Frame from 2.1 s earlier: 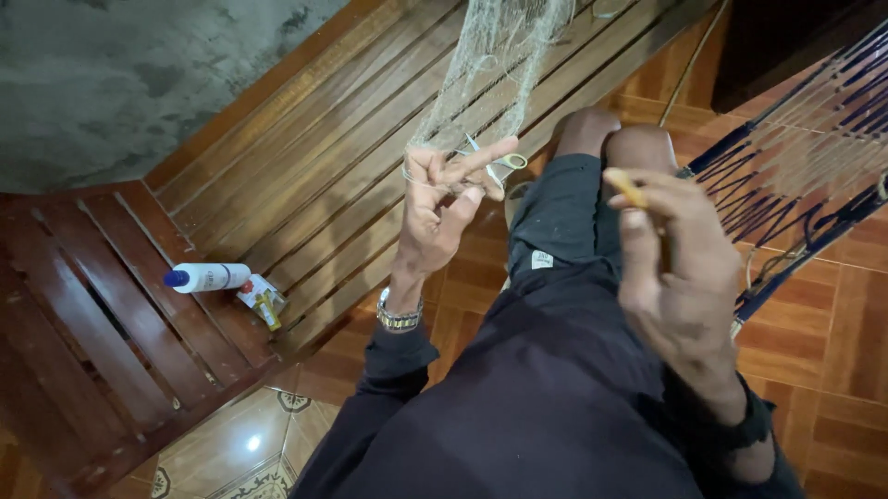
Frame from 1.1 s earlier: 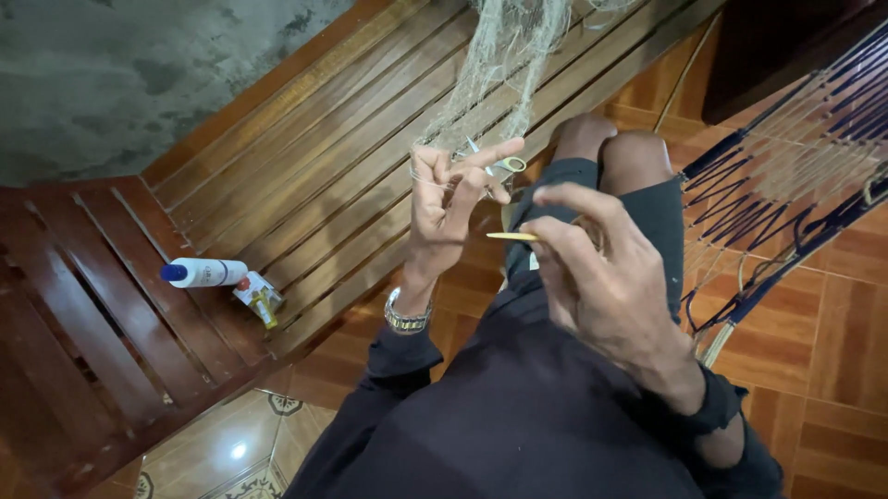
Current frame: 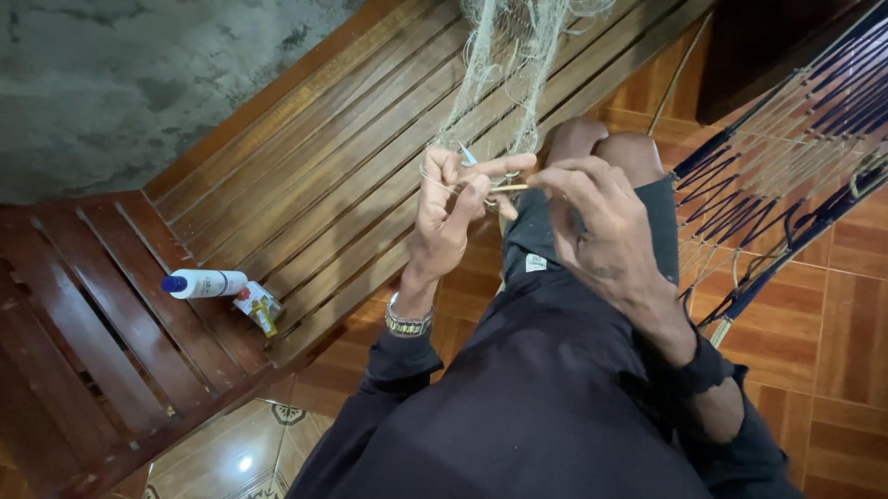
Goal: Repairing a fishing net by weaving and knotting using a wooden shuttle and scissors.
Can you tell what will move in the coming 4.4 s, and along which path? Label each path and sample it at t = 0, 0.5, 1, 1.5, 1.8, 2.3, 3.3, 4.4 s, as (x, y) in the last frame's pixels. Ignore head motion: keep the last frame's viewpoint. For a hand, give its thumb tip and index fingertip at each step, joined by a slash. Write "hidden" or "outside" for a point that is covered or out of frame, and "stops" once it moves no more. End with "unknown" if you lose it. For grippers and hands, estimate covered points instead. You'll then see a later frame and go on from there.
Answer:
wooden netting shuttle: (533, 186) (519, 219) (624, 226) (633, 190) (598, 188) (535, 249) (549, 234) (507, 256)
white fishing net: (505, 75) (508, 76) (495, 84) (481, 80) (478, 81) (475, 83) (486, 83) (468, 79)
left hand: (476, 177)/(457, 181) (492, 177)/(463, 180) (460, 182)/(438, 192) (454, 186)/(428, 189) (458, 190)/(433, 191) (459, 185)/(431, 189) (463, 187)/(441, 189) (431, 160)/(423, 172)
right hand: (563, 188)/(526, 176) (503, 214)/(486, 204) (651, 240)/(624, 225) (626, 193)/(590, 186) (585, 190)/(579, 166) (517, 253)/(510, 230) (517, 240)/(510, 224) (487, 248)/(462, 230)

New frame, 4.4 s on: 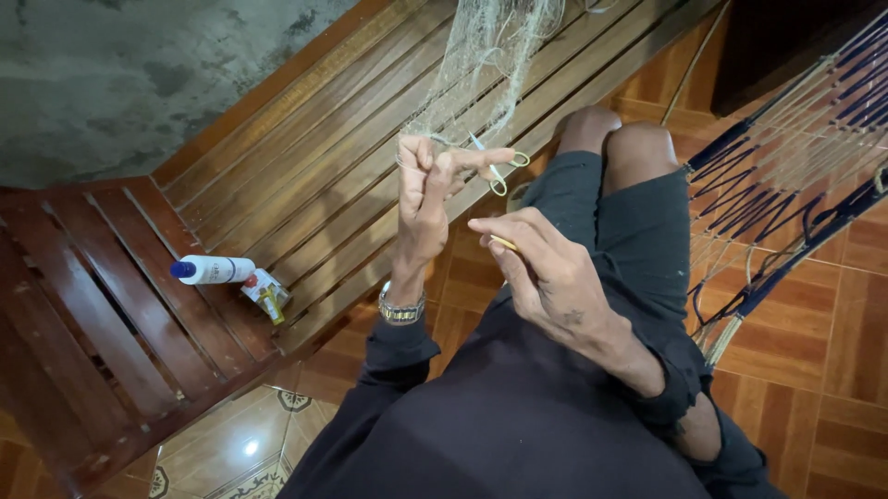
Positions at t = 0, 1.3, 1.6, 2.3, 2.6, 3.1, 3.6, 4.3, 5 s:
wooden netting shuttle: (516, 249) (490, 248) (549, 224) (562, 190) (569, 178) (520, 198) (534, 149) (572, 123) (483, 189)
white fishing net: (480, 67) (466, 68) (460, 66) (462, 67) (449, 68) (452, 66) (452, 66) (464, 63) (478, 60)
left hand: (441, 151)/(432, 163) (432, 161)/(413, 165) (424, 154)/(402, 172) (418, 147)/(409, 166) (413, 144)/(405, 167) (408, 145)/(403, 165) (414, 150)/(410, 166) (419, 150)/(421, 162) (441, 150)/(441, 168)
right hand: (496, 241)/(471, 222) (470, 237)/(447, 210) (538, 219)/(499, 191) (533, 189)/(513, 181) (557, 178)/(525, 182) (521, 199)/(503, 194) (508, 153)/(499, 138) (504, 131)/(488, 141) (491, 223)/(455, 218)

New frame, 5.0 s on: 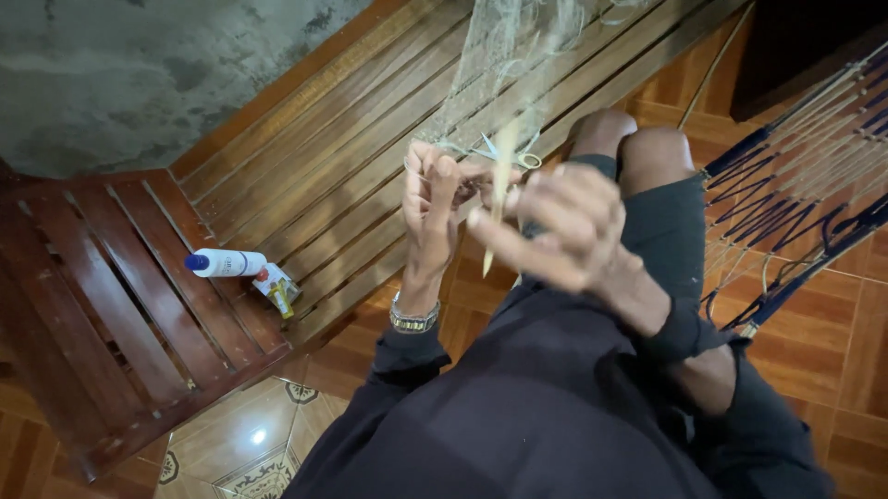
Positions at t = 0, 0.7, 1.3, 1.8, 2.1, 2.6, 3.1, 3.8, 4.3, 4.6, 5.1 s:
wooden netting shuttle: (498, 197) (465, 317) (500, 293) (508, 310) (494, 313) (531, 222) (530, 200) (508, 205) (633, 215) (713, 198) (674, 154)
white fishing net: (497, 69) (481, 77) (481, 78) (483, 75) (479, 78) (473, 78) (495, 82) (518, 84) (503, 80) (503, 80) (502, 73)
left hand: (458, 157)/(457, 175) (451, 197)/(457, 185) (462, 193)/(474, 188) (482, 179)/(501, 167) (473, 177)/(420, 172) (464, 180)/(454, 179) (469, 185)/(469, 184) (480, 177)/(464, 178) (473, 179)/(452, 190) (475, 178)/(434, 187) (501, 184)/(437, 181)
right hand: (505, 231)/(469, 225) (460, 340)/(431, 318) (500, 298)/(469, 275) (490, 307)/(472, 289) (476, 307)/(456, 292) (537, 227)/(506, 200) (529, 204)/(510, 186) (497, 205)/(487, 189) (653, 240)/(653, 219) (695, 330)/(760, 192) (703, 145)/(673, 101)

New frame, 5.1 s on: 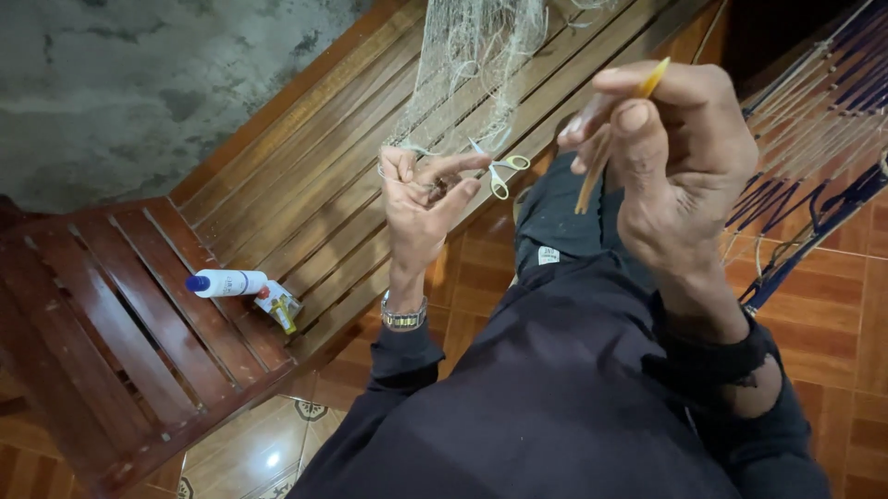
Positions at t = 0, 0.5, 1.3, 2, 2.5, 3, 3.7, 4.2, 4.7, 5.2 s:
wooden netting shuttle: (617, 132) (587, 140) (567, 146) (557, 152) (570, 147) (573, 143) (551, 161) (492, 185) (473, 225) (476, 298)
white fishing net: (466, 72) (448, 78) (454, 71) (457, 71) (466, 75) (464, 74) (480, 73) (482, 78) (478, 79) (460, 70)
left hand: (476, 180)/(413, 181) (459, 167)/(414, 176) (456, 164)/(416, 182) (447, 162)/(466, 167) (460, 166)/(422, 187) (455, 169)/(418, 189) (462, 172)/(425, 194) (450, 184)/(434, 196) (446, 182)/(438, 195) (433, 159)/(431, 152)
right hand: (641, 121)/(613, 82) (588, 151)/(554, 128) (508, 145)/(495, 142) (528, 165)/(497, 158) (511, 147)/(494, 148) (524, 149)/(505, 143) (529, 171)/(497, 161) (475, 212)/(458, 219) (464, 269)/(456, 276) (484, 340)/(469, 342)

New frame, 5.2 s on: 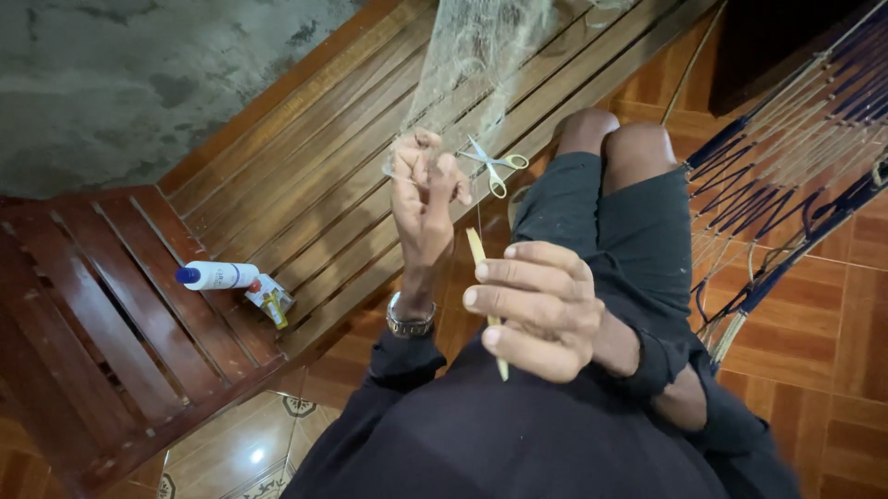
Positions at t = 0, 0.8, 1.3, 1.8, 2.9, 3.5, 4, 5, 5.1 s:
wooden netting shuttle: (488, 299) (508, 270) (508, 256) (509, 274) (510, 234) (495, 264) (490, 277) (524, 179) (523, 180)
white fishing net: (475, 67) (474, 69) (474, 72) (491, 65) (498, 65) (486, 65) (485, 65) (499, 59) (498, 61)
left hand: (444, 156)/(441, 149) (438, 146)/(435, 168) (439, 151)/(439, 173) (451, 156)/(450, 179) (460, 166)/(452, 172) (510, 177)/(480, 163) (483, 155)/(440, 170) (489, 161)/(463, 183) (480, 163)/(458, 181)
right hand: (495, 342)/(480, 343) (508, 273)/(496, 260) (514, 263)/(501, 244) (511, 277)/(497, 262) (508, 243)/(496, 223) (494, 268)/(482, 253) (499, 280)/(481, 264) (530, 185)/(521, 166) (528, 187)/(523, 171)

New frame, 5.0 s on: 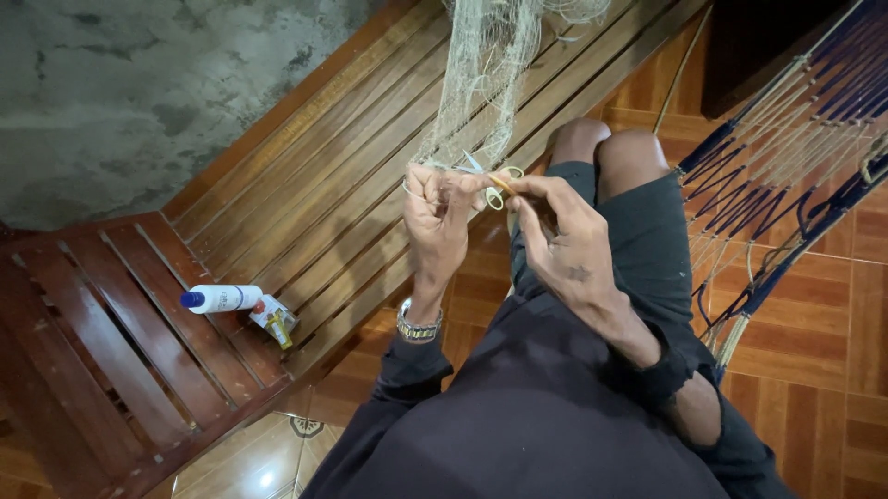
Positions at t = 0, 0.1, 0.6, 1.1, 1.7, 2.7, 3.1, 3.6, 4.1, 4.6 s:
wooden netting shuttle: (513, 193) (513, 193) (515, 192) (515, 201) (612, 237) (534, 264) (523, 275) (536, 285) (552, 261) (562, 236)
white fishing net: (483, 80) (483, 81) (490, 81) (508, 79) (484, 82) (471, 81) stops
left hand: (478, 177)/(455, 199) (470, 179)/(450, 197) (469, 174)/(447, 193) (478, 192)/(465, 210) (468, 181)/(450, 203) (434, 167)/(449, 189) (436, 171)/(464, 200) (440, 175)/(429, 191) (432, 174)/(423, 188) (432, 168)/(425, 187)
right hand: (520, 198)/(510, 180) (519, 200)/(512, 185) (522, 197)/(514, 184) (506, 195)/(498, 179) (622, 291)/(628, 255) (529, 239)/(517, 234) (515, 241)/(498, 241) (531, 277)/(519, 260) (542, 262)/(528, 247) (550, 233)/(534, 208)

